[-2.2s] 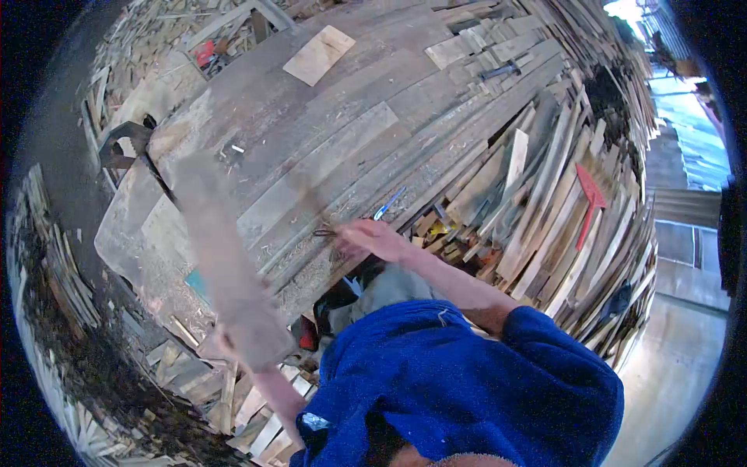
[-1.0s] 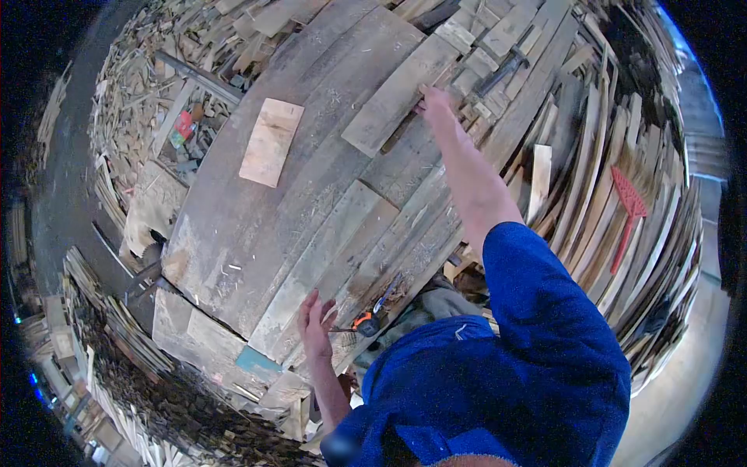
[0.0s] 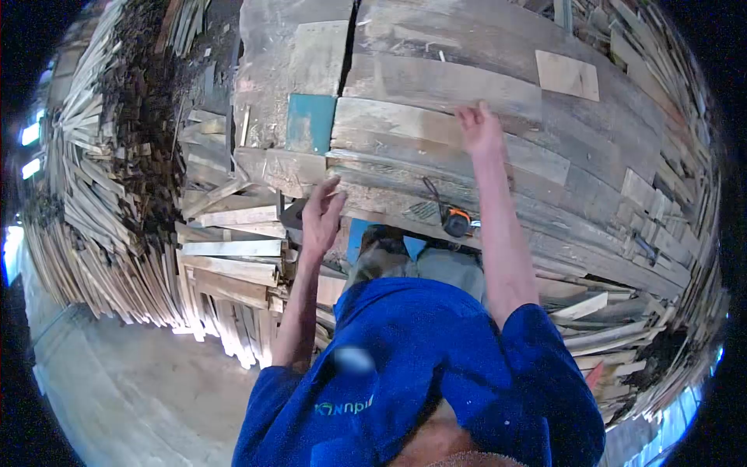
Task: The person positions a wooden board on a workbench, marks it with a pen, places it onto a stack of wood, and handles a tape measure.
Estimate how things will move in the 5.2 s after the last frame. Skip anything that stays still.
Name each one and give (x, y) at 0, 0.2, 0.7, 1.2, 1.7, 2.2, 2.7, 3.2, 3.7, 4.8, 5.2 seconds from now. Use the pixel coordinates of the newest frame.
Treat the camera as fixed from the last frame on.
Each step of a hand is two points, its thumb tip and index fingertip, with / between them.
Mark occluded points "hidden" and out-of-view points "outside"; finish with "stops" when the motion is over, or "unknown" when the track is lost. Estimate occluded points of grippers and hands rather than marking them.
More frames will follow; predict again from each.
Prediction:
long pale wooden board: (444, 86) (430, 92) (425, 86) (405, 83) (411, 83) (411, 88) (423, 135) (423, 135) (423, 135) (408, 83) (406, 84)
left hand: (342, 194)/(337, 180) (307, 202)/(304, 187) (309, 197)/(301, 189) (304, 195)/(296, 189) (306, 194)/(300, 187) (308, 194)/(299, 188) (309, 209)/(300, 200) (299, 202)/(292, 197) (281, 198)/(277, 197) (290, 193)/(287, 190) (292, 195)/(288, 193)
right hand: (481, 103)/(478, 103) (435, 118)/(428, 127) (422, 103)/(422, 65) (396, 103)/(400, 66) (403, 95)/(409, 70) (401, 97)/(405, 66) (356, 268)/(364, 260) (425, 246)/(426, 245) (448, 208)/(448, 199) (401, 90)/(416, 70) (398, 90)/(417, 72)

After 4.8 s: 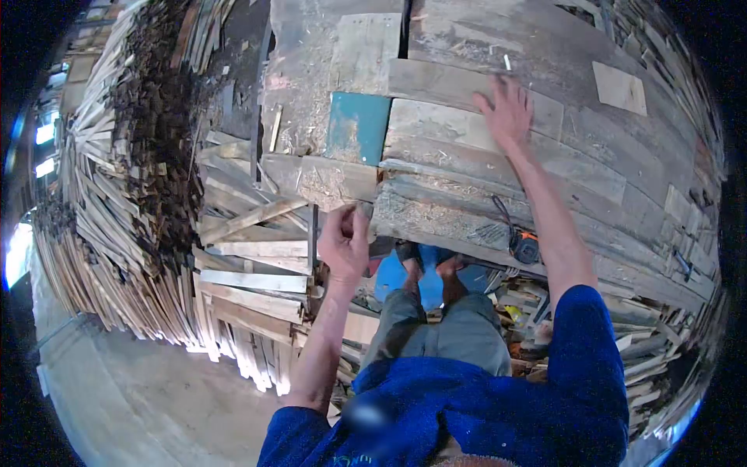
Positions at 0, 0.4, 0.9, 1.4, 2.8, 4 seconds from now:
left hand: (359, 212)/(355, 208) (363, 214)/(357, 212) (364, 217)/(359, 215) (360, 213)/(354, 209) (401, 92)/(384, 94) (382, 71)/(375, 55)

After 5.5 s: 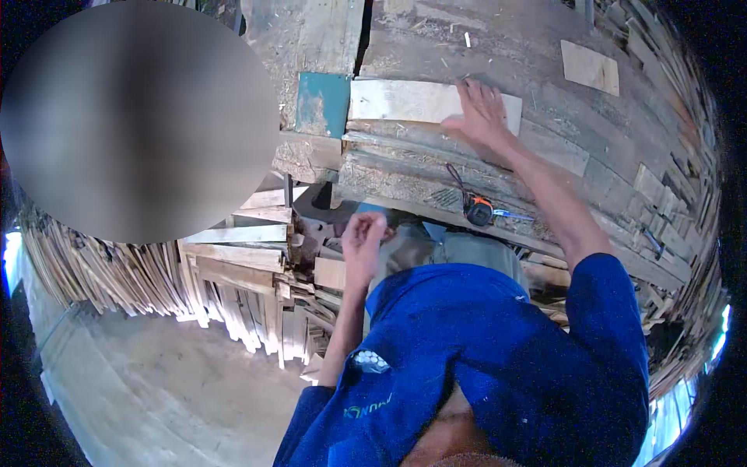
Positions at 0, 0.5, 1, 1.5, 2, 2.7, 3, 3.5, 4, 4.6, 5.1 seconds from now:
long pale wooden board: (437, 104) (523, 139) (611, 170) (649, 188) (644, 182) (650, 179) (652, 181) (648, 176) (646, 176) stops
left hand: (380, 219)/(379, 217) (409, 176)/(407, 171) (584, 166)/(570, 156) (641, 181)/(629, 171) (625, 165)/(614, 159) (641, 154)/(638, 136) (632, 189)/(650, 174) (632, 183)/(650, 172) (632, 184)/(650, 174) (632, 181)/(652, 171) (621, 182)/(638, 172)
right hand: (447, 119)/(461, 79) (536, 130)/(534, 125) (607, 194)/(597, 200) (639, 191)/(628, 187) (661, 190)/(669, 191) (658, 189)/(670, 196) (659, 187)/(669, 195) (657, 188)/(667, 196) (656, 188)/(669, 198) (655, 185)/(668, 198) (656, 207)/(662, 204)

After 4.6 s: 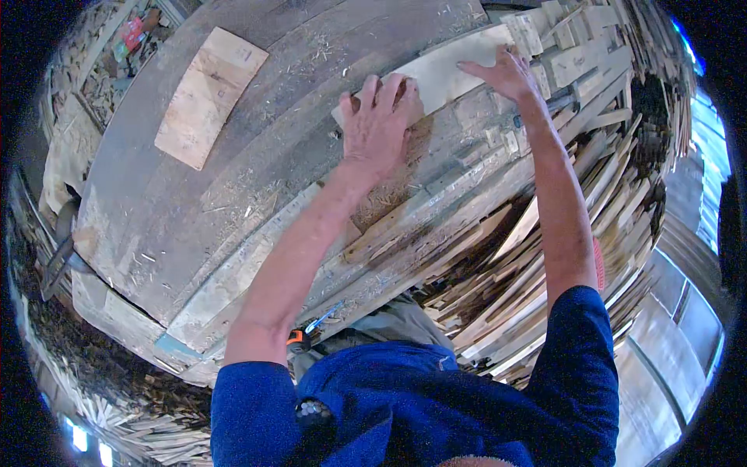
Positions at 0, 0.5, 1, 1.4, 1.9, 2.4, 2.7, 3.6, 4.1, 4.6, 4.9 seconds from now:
long pale wooden board: (425, 81) (416, 99) (407, 120) (430, 86) (424, 82) (420, 81) (422, 79) (441, 75) (453, 68) (447, 72) (446, 75)
blue and white pen: (321, 319) (321, 319) (321, 319) (315, 316) (477, 149) (484, 43) (485, 50) (477, 56) (507, 63) (495, 62) (497, 60)
left hand: (403, 133)/(415, 85) (396, 147)/(402, 106) (419, 119)/(424, 68) (403, 137)/(410, 89) (392, 126)/(406, 86) (397, 131)/(406, 85) (397, 132)/(407, 85) (406, 130)/(415, 85) (408, 133)/(419, 83) (406, 134)/(422, 81) (417, 129)/(427, 77)
right hand: (461, 67)/(504, 46) (491, 93)/(502, 69) (341, 315)/(339, 311) (343, 317)/(339, 308) (468, 180)/(467, 169) (458, 42)/(455, 39) (456, 45)/(453, 43) (457, 48)/(464, 46) (495, 53)/(506, 38) (483, 55)/(506, 41) (484, 53)/(507, 40)

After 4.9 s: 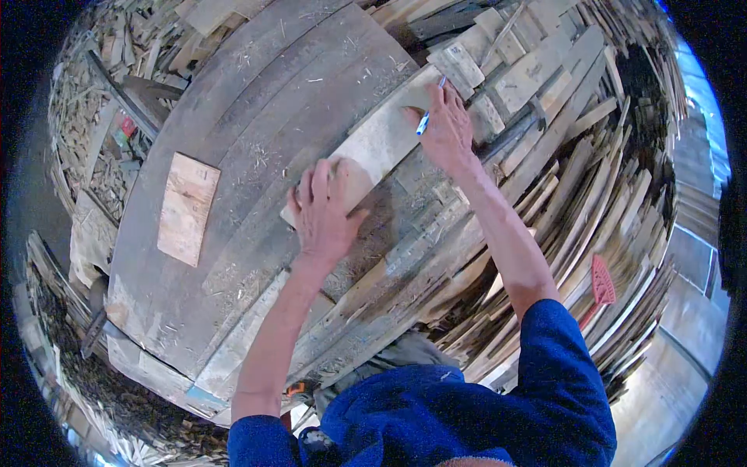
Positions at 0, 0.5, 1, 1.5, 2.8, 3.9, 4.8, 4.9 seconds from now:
long pale wooden board: (371, 152) (369, 148) (370, 146) (356, 161) (366, 153) (363, 152) (361, 159) (358, 171)
blue and white pen: (428, 112) (417, 102) (443, 123) (386, 99) (397, 108) (394, 110) (388, 111) (424, 141)
left hand: (356, 212)/(349, 165) (373, 193)/(370, 144) (370, 192)/(368, 142) (362, 192)/(359, 148) (364, 197)/(358, 154) (366, 198)/(358, 154) (362, 204)/(355, 161) (364, 217)/(350, 175)
right hand: (411, 111)/(433, 86) (399, 100)/(421, 74) (425, 114)/(441, 90) (364, 106)/(362, 105) (374, 120)/(377, 112) (371, 121)/(373, 114) (377, 106)/(375, 88) (400, 132)/(402, 110)

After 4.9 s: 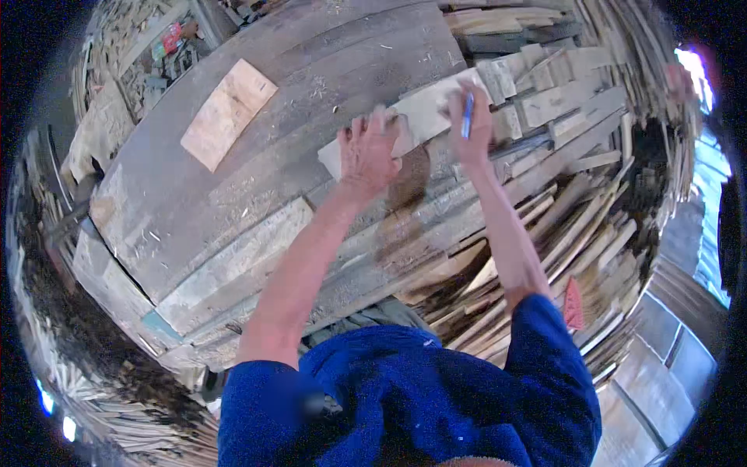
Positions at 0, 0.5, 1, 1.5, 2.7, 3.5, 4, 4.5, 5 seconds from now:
long pale wooden board: (406, 123) (256, 271) (259, 359) (336, 386) (294, 384) (285, 363) (281, 319) (155, 289) (155, 290)
blue and white pen: (468, 113) (339, 308) (325, 308) (327, 307) (327, 307) (327, 307) (327, 307) (327, 307) hidden
left hand: (397, 163)/(398, 124) (272, 332)/(242, 310) (281, 397)/(254, 387) (317, 420)/(301, 409) outside outside (231, 390)/(224, 383) (203, 389)/(199, 387) (196, 385)/(193, 384)
right hand: (451, 102)/(457, 87) (353, 310)/(357, 294) (333, 329)/(336, 313) (393, 342)/(373, 333) (365, 363)/(358, 357) (353, 340)/(347, 332) (351, 310)/(347, 294) (178, 265)/(178, 254) (170, 279)/(161, 255)

